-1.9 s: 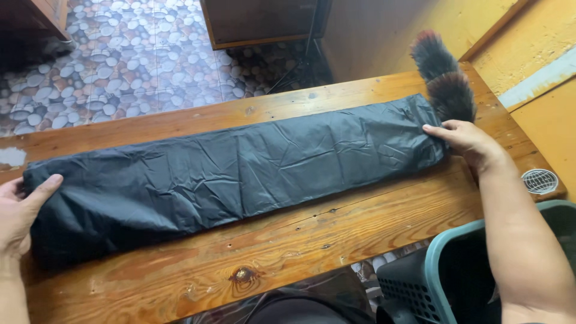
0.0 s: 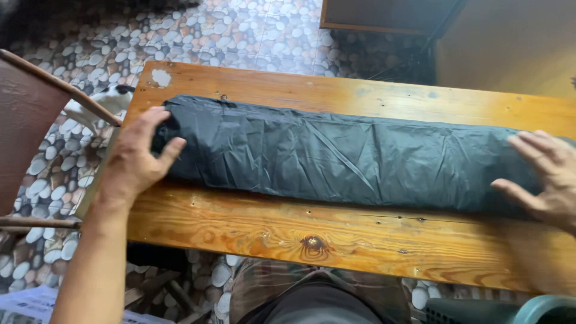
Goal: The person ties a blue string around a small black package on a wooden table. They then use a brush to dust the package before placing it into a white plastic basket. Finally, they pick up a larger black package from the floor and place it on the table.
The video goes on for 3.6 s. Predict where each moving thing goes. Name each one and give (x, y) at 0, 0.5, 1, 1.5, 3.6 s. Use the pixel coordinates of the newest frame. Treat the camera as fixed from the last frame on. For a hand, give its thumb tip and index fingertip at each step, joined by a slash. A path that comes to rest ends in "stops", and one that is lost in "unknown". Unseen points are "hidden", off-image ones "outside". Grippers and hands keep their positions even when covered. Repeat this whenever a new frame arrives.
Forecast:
long black folded fabric package: (360, 160) (365, 144) (373, 145) (359, 144) (346, 170)
feather duster brush: outside outside outside outside (555, 145)
left hand: (183, 144)/(168, 113) (218, 113)/(213, 86) (255, 121)/(248, 106) (265, 114)/(268, 92) (183, 234)/(190, 212)
right hand: (498, 185)/(513, 141) (483, 142)/(492, 109) (485, 135)/(497, 112) (543, 157)/(551, 150) (535, 267)/(551, 245)

